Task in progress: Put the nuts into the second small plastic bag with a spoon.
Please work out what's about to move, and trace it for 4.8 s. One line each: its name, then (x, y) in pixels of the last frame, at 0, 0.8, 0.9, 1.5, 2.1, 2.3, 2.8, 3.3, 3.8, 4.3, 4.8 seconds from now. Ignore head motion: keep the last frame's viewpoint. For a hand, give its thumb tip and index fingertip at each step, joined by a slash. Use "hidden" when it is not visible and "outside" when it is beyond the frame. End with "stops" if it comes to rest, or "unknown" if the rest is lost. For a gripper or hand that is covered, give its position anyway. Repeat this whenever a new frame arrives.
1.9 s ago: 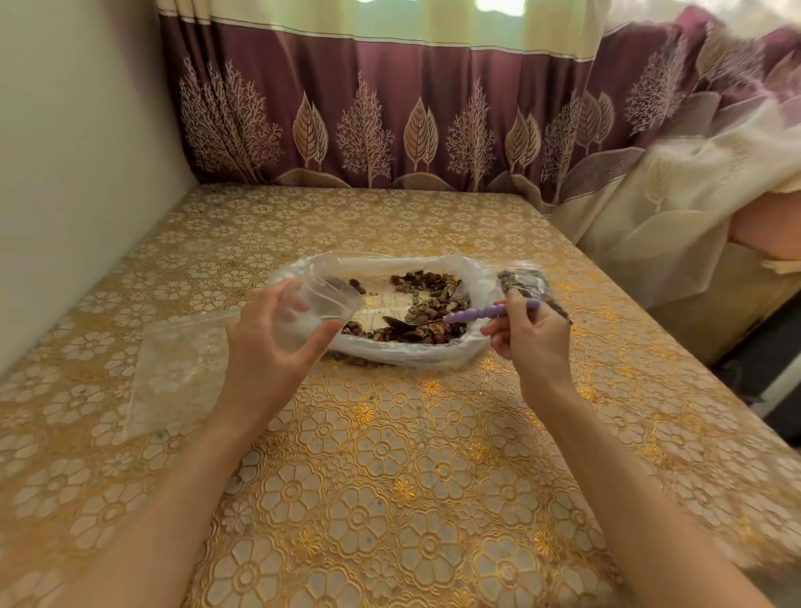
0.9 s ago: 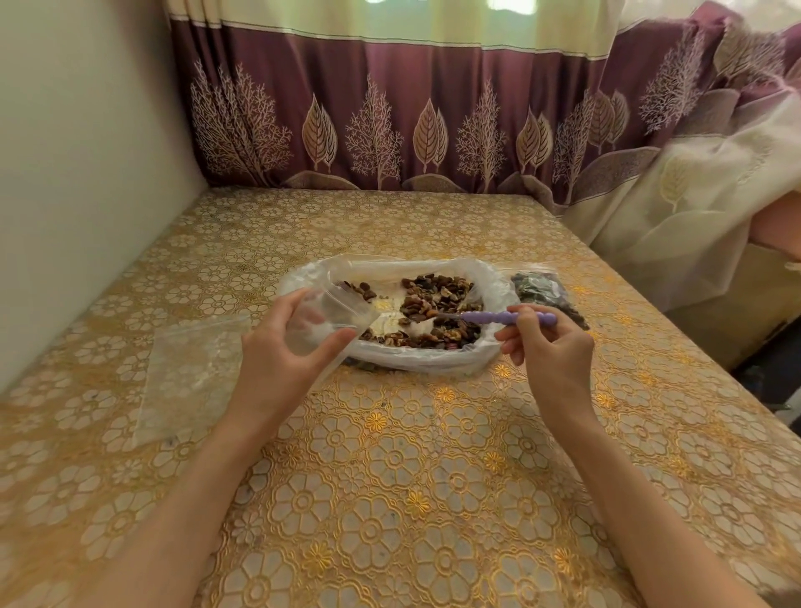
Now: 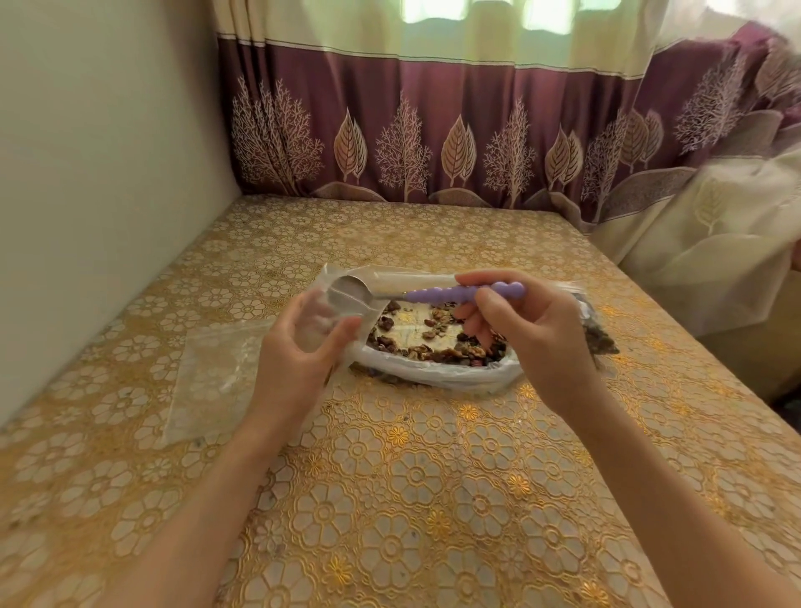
metal spoon with purple handle: (427, 296) (507, 275) (509, 277) (512, 311) (483, 250) (437, 241) (399, 214) (515, 277) (510, 315) (492, 328) (482, 260)
small clear zip bag: (332, 336) (334, 335) (337, 337) (344, 340) (351, 342) (347, 341) (333, 341) (328, 344) (326, 346) (328, 348) (338, 348)
left hand: (361, 320)/(335, 286) (352, 315)/(338, 295) (353, 316)/(338, 295) (365, 317)/(342, 296) (380, 334)/(352, 293) (380, 320)/(346, 287) (363, 307)/(336, 288) (346, 304)/(339, 293) (343, 304)/(336, 292) (345, 307)/(341, 298) (362, 312)/(345, 292)
right hand: (475, 292)/(457, 280) (542, 237)/(523, 254) (540, 237)/(523, 256) (529, 273)/(525, 296) (510, 219)/(504, 235) (468, 194)/(462, 217) (423, 137)/(420, 181) (555, 231)/(537, 261) (543, 271)/(528, 299) (527, 288)/(513, 316) (531, 228)/(516, 246)

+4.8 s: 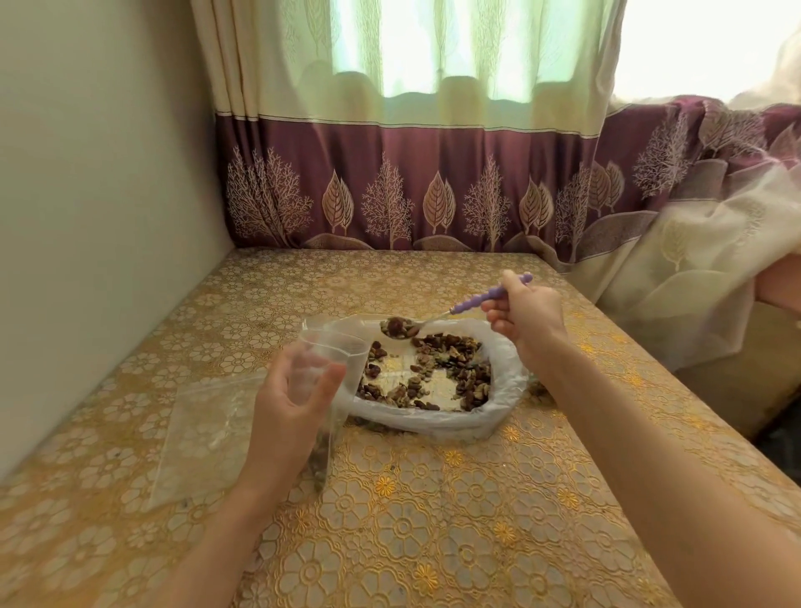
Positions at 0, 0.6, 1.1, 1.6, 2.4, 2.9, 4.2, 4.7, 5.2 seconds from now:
metal spoon with purple handle: (459, 308) (375, 284) (448, 273) (481, 335) (450, 360) (440, 300) (449, 335) (423, 368) (440, 353)
small clear zip bag: (323, 401) (318, 401) (316, 402) (314, 404) (313, 404) (320, 403) (297, 392) stops
left hand: (344, 367)/(330, 346) (341, 363)/(329, 340) (334, 364)/(317, 339) (334, 364)/(317, 335) (336, 359)/(320, 341) (349, 368)/(318, 339) (311, 351)/(298, 328) (313, 353)/(299, 330) (330, 351)/(308, 337)
right hand: (502, 278)/(489, 296) (402, 224)/(394, 262) (495, 233)/(472, 261) (515, 300)/(499, 320) (484, 325)/(467, 348) (486, 267)/(468, 289) (482, 302)/(463, 323) (454, 338)/(439, 358) (477, 333)/(461, 347)

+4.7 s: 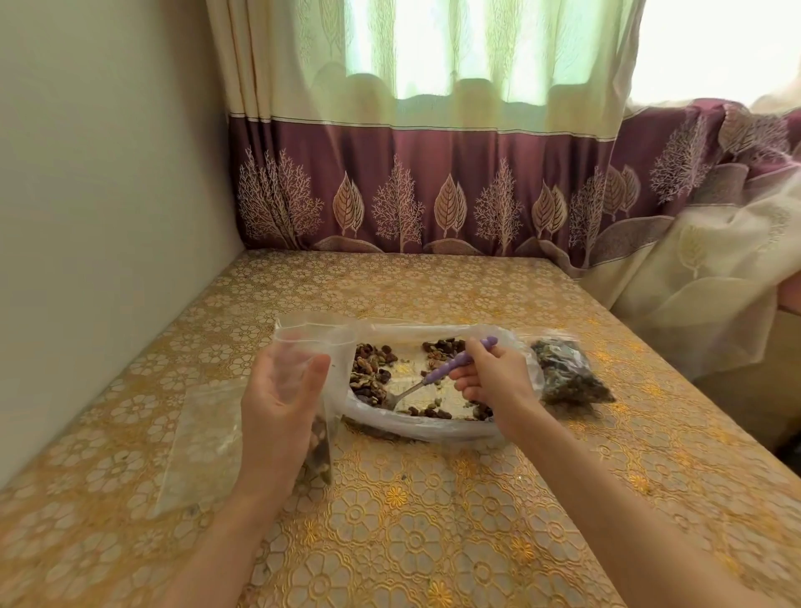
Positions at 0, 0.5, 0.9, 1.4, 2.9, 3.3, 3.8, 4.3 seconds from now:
metal spoon with purple handle: (436, 375) (454, 359) (439, 293) (401, 286) (429, 356) (438, 316) (380, 308) (442, 303)
small clear zip bag: (308, 401) (314, 401) (324, 407) (317, 407) (300, 395) (312, 401) (302, 401) (294, 402)
left hand: (325, 359)/(311, 334) (343, 357)/(320, 341) (347, 370)/(322, 341) (342, 360)/(304, 331) (323, 355)/(307, 334) (338, 357)/(312, 340) (326, 355)/(300, 335) (313, 346)/(285, 328)
right hand: (468, 344)/(453, 364) (492, 339)/(476, 353) (486, 263)/(473, 279) (446, 236)/(427, 274) (466, 340)/(440, 355) (484, 293)/(464, 310) (424, 272)/(401, 298) (491, 281)/(469, 296)

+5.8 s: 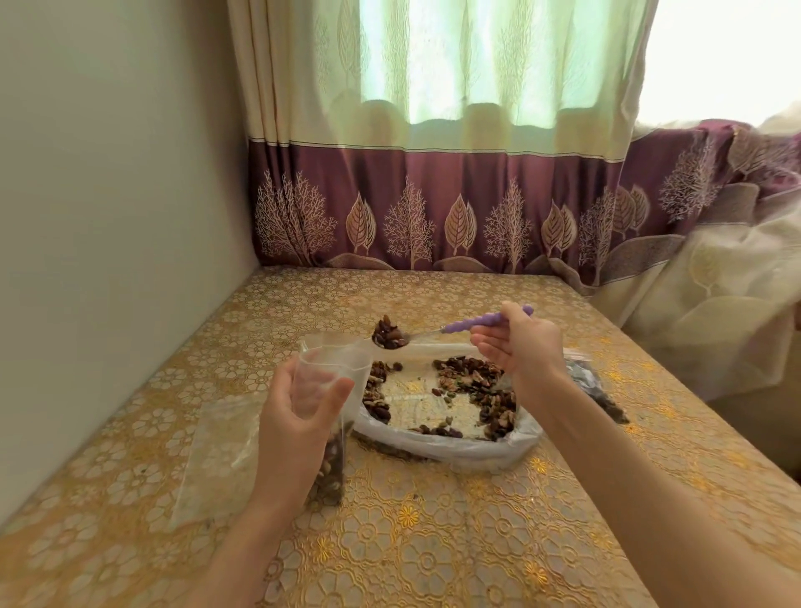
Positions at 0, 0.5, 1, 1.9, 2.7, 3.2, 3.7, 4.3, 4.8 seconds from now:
metal spoon with purple handle: (456, 327) (397, 329) (448, 317) (553, 415) (541, 404) (490, 332) (451, 346) (517, 402) (524, 390)
small clear zip bag: (324, 419) (324, 423) (326, 422) (334, 422) (360, 429) stops
left hand: (348, 385)/(317, 346) (349, 378)/(314, 348) (347, 384)/(320, 355) (359, 390)/(335, 358) (395, 413)/(349, 356) (388, 405)/(355, 353) (387, 405)/(346, 350) (383, 402)/(349, 356) (381, 402)/(350, 358)
right hand: (498, 308)/(478, 323) (438, 287)/(420, 316) (504, 289)/(481, 308) (597, 384)/(573, 411) (586, 389)/(563, 403) (555, 306)/(520, 331) (504, 325)/(484, 333) (559, 389)/(536, 404) (555, 377)/(534, 389)

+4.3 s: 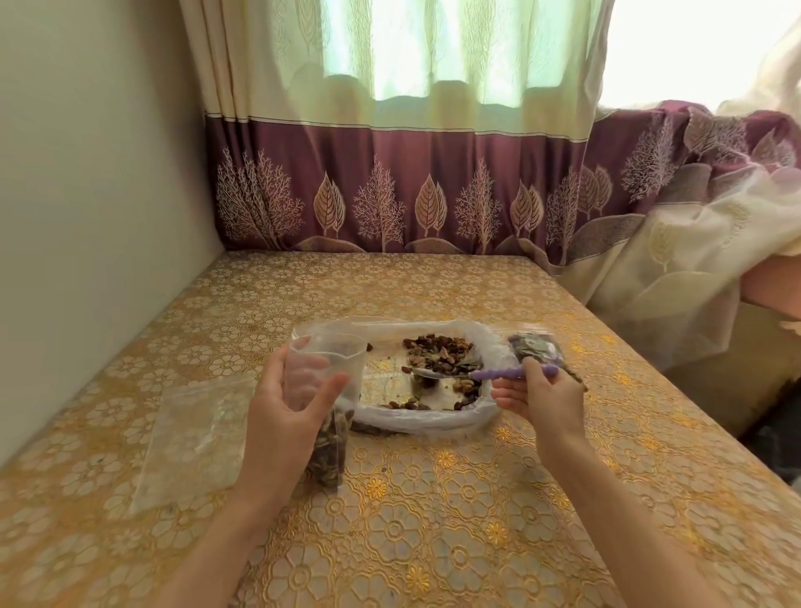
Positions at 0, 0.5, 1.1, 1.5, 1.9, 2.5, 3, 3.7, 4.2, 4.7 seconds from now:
metal spoon with purple handle: (482, 375) (489, 364) (460, 316) (406, 332) (452, 314) (516, 390) (507, 383) (498, 381) (429, 331) (415, 326)
right hand: (522, 361)/(500, 376) (518, 349)/(498, 362) (510, 301)/(480, 318) (451, 314)/(435, 321) (506, 300)/(484, 307) (560, 356)/(534, 389) (540, 371)/(527, 377) (533, 375)/(516, 384) (484, 311)/(461, 321) (466, 317)/(444, 318)

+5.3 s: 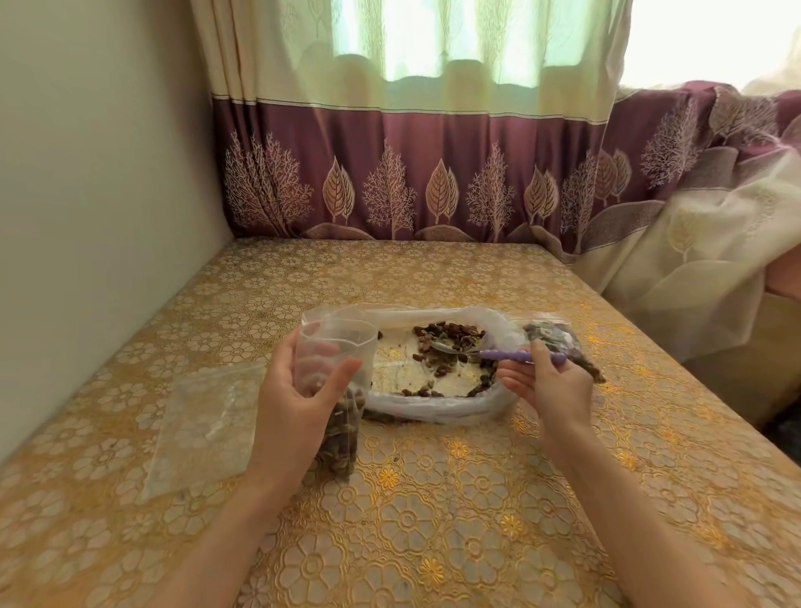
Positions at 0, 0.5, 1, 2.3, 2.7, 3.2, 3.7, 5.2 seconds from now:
metal spoon with purple handle: (492, 355) (498, 350) (492, 348) (478, 345) (477, 355) (490, 349) (472, 322) (495, 368)
left hand: (358, 364)/(321, 318) (361, 365)/(329, 321) (363, 363)/(335, 323) (365, 368)/(338, 333) (368, 371)/(343, 337) (368, 370)/(343, 337) (371, 371)/(346, 338) (367, 373)/(339, 336)
right hand: (535, 337)/(512, 355) (521, 334)/(505, 345) (526, 340)/(502, 346) (522, 324)/(495, 346) (509, 334)/(487, 352) (510, 340)/(492, 347) (513, 314)/(491, 327) (536, 335)/(511, 368)

